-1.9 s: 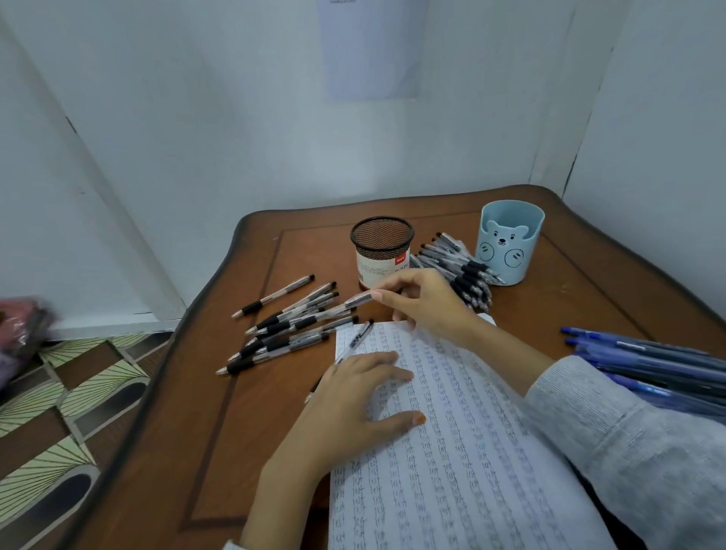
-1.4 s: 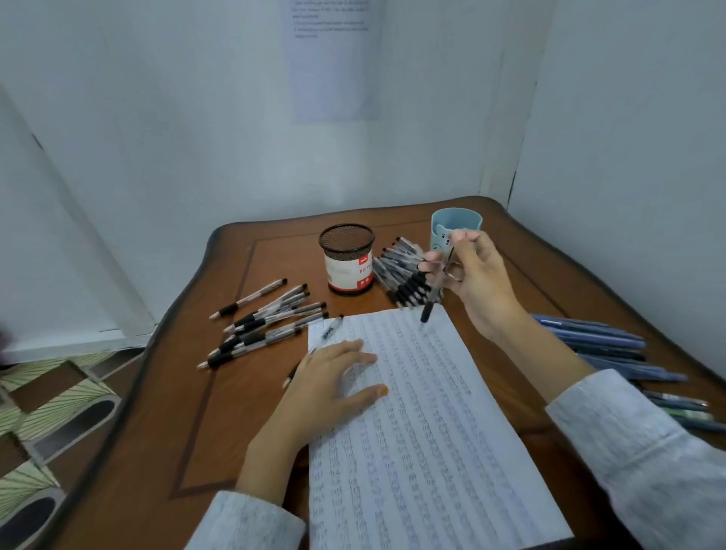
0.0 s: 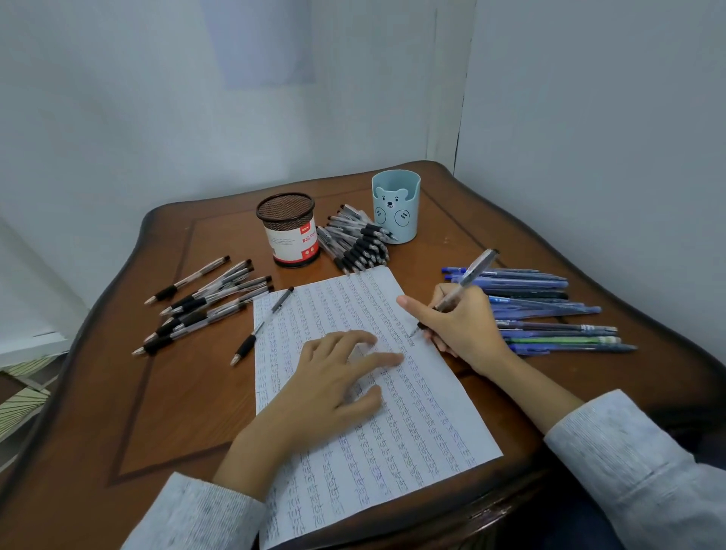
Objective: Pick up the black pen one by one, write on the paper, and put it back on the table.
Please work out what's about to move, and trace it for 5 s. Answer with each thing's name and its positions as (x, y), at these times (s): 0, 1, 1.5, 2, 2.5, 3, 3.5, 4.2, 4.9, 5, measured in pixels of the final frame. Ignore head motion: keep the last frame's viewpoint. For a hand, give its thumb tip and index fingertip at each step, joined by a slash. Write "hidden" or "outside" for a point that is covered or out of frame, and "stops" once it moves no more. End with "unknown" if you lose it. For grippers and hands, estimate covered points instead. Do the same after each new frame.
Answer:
clear pen with black grip: (456, 293) (450, 297) (453, 297) (456, 294) (429, 303) (428, 299) (374, 208) (348, 225) stops
clear pen with black grip: (263, 324) (263, 324) (263, 324) (263, 324) (263, 324) (263, 324) (263, 324) (263, 324) (266, 308) (274, 300)
left hand: (384, 384)/(406, 353) (384, 384)/(408, 355) (386, 383)/(409, 355) (386, 382)/(408, 355) (371, 364)/(381, 340) (345, 348)/(352, 325) (337, 336)/(338, 316) (334, 340)/(335, 311) (335, 347)/(334, 318) (335, 348)/(334, 319)
right hand: (403, 296)/(431, 322) (414, 314)/(434, 324) (416, 314)/(433, 325) (416, 310)/(433, 321) (422, 279)/(402, 290) (427, 285)/(403, 291) (388, 225)/(393, 213) (352, 226)/(348, 222) (304, 292)/(301, 286) (313, 284)/(309, 278)

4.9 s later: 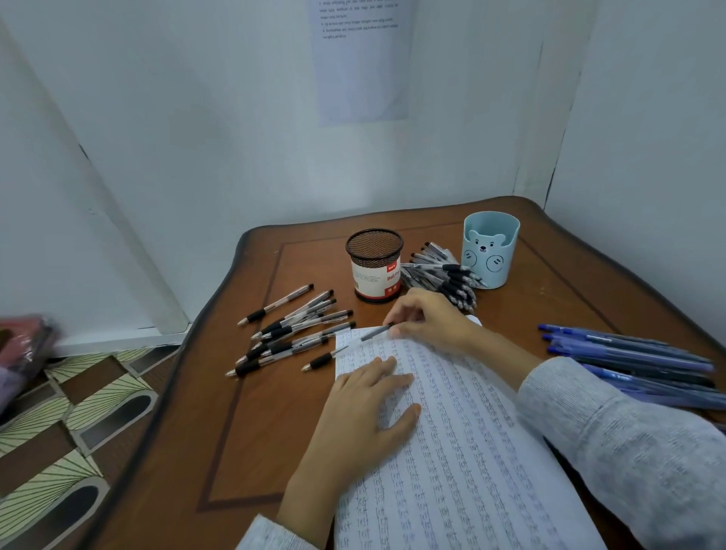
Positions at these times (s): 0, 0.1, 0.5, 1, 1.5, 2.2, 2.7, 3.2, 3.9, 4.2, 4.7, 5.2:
clear pen with black grip: (348, 346) (357, 339) (483, 309) (567, 382) (610, 388) (576, 388) (576, 389) (579, 387) (595, 384) (564, 391) (558, 397) (555, 400)
left hand: (420, 403)/(419, 368) (420, 404)/(419, 369) (418, 404)/(417, 369) (421, 409)/(418, 372) (453, 432)/(447, 400) (513, 506)/(517, 445) (513, 507)/(515, 447) (513, 506)/(514, 447) (510, 504)/(514, 447) (492, 473)/(489, 429) (462, 440)/(457, 407) (462, 442)/(458, 407)
right hand: (387, 333)/(383, 326) (397, 326)/(394, 320) (507, 253)/(500, 252) (540, 295)/(505, 293) (534, 353)/(531, 375) (515, 386)/(539, 411) (514, 389)/(543, 415) (514, 391)/(539, 415) (522, 378)/(544, 403) (541, 352)/(520, 357) (533, 357)/(511, 357) (532, 359)/(510, 356)

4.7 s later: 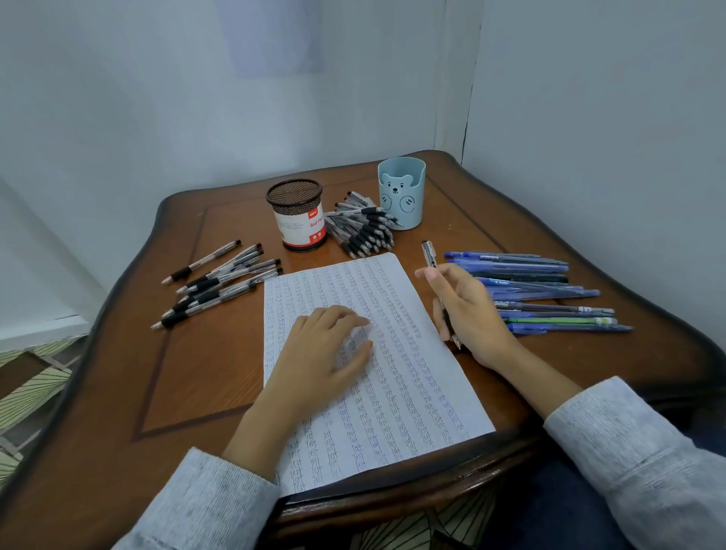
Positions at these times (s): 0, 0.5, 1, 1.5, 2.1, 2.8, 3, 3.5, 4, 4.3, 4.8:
clear pen with black grip: (440, 293) (437, 294) (440, 289) (420, 277) (369, 199) hidden hidden hidden hidden hidden hidden
clear pen with black grip: (236, 289) (236, 289) (236, 289) (236, 289) (236, 289) (236, 289) (236, 289) (239, 287) (292, 244) (379, 197) (444, 264)
left hand: (371, 342)/(372, 323) (370, 344)/(373, 323) (337, 308)/(341, 293) (340, 310)/(343, 288) (329, 306)/(330, 286) (330, 307)/(329, 282) (329, 311)/(327, 283) (328, 310)/(326, 284) (328, 313)/(327, 286) (329, 312)/(326, 290) (347, 323)/(345, 306)
right hand: (427, 269)/(413, 275) (425, 270)/(411, 273) (431, 265)/(415, 274) (415, 259)/(399, 275) (385, 218)/(385, 205) (355, 199)/(357, 197) (314, 239)/(310, 236) (276, 272)/(274, 269) (317, 222)/(315, 222) (398, 154)/(388, 162) (414, 232)/(398, 220)

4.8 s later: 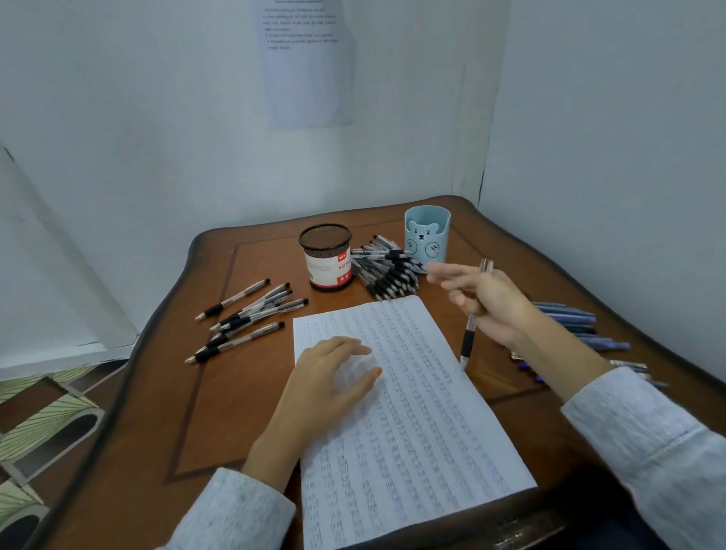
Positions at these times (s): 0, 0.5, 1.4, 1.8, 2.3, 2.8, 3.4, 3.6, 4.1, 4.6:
clear pen with black grip: (475, 314) (501, 330) (492, 337) (490, 338) (491, 337) (492, 337) (504, 329) (484, 341) (467, 340) (420, 273)
left hand: (379, 369)/(376, 351) (450, 422)/(448, 384) (452, 427)/(457, 395) (452, 428)/(456, 395) (451, 427)/(454, 395) (450, 426)/(455, 395) (450, 427)/(455, 395) (449, 424)/(449, 396) (378, 369)/(383, 347) (385, 372)/(383, 348)
right hand: (444, 281)/(428, 268) (452, 320)/(473, 342) (457, 349)/(472, 363) (452, 349)/(472, 363) (455, 348)/(469, 362) (457, 347)/(472, 360) (462, 323)/(475, 348) (470, 312)/(452, 324) (439, 335)/(441, 324) (425, 298)/(419, 277)

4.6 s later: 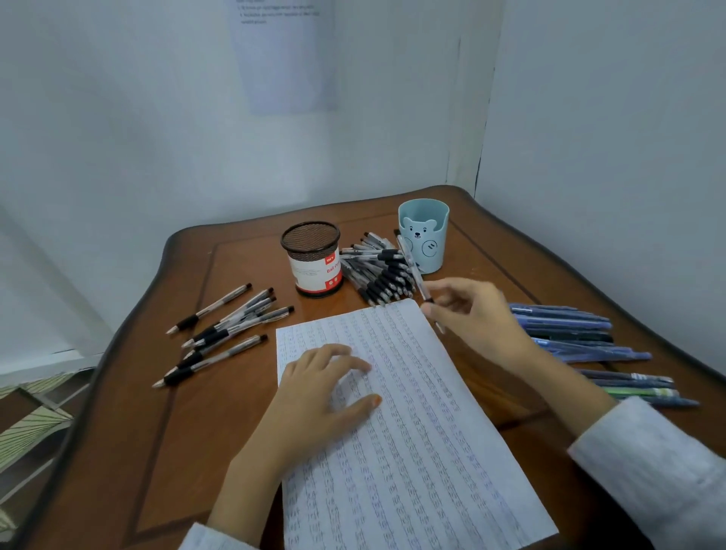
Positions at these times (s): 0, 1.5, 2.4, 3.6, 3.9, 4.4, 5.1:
clear pen with black grip: (248, 324) (247, 322) (384, 269) (505, 367) (479, 371) stops
left hand: (380, 394)/(377, 365) (352, 398)/(353, 357) (348, 405)/(349, 370) (410, 466)/(414, 411) (414, 466)/(424, 419) stops
right hand: (423, 306)/(415, 283) (286, 309)/(279, 297) (393, 224)/(383, 222) (433, 345)/(440, 365) (414, 359)/(448, 389) (437, 372)/(458, 390) (438, 373)/(460, 393)

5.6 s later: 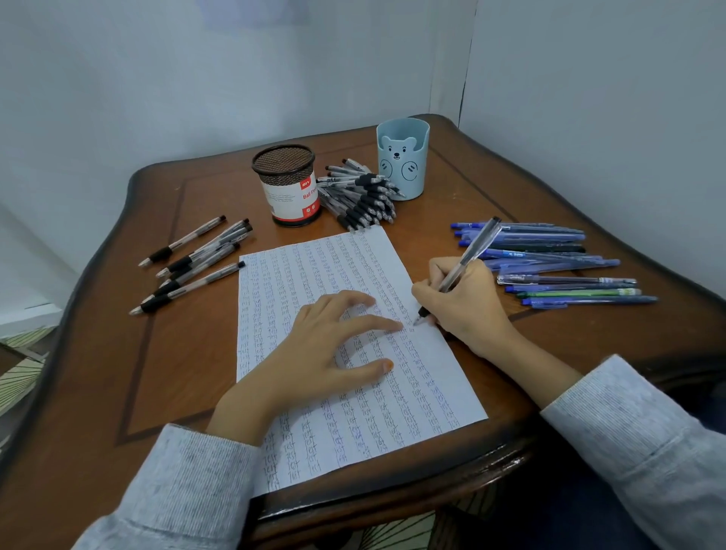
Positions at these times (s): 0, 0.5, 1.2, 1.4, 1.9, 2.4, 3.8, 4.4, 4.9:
clear pen with black grip: (459, 270) (466, 265) (433, 287) (427, 278) (406, 266) (359, 159) hidden hidden hidden
clear pen with black grip: (205, 249) (205, 249) (205, 249) (205, 249) (205, 249) (205, 249) (220, 239) (342, 179) (442, 258)
left hand: (394, 362)/(405, 327) (393, 363)/(405, 326) (364, 323)/(365, 299) (361, 318)/(363, 297) (347, 309)/(341, 288) (344, 301)/(339, 278) (342, 306)/(337, 272) (340, 306)/(336, 281) (340, 306)/(337, 283)
right hand: (420, 283)/(439, 299) (420, 274)/(435, 293) (417, 252)/(400, 259) (424, 248)/(400, 264) (398, 279)/(382, 238) (374, 161)/(374, 151) (261, 233)/(261, 232) (359, 129)/(355, 135) (402, 199)/(382, 204)

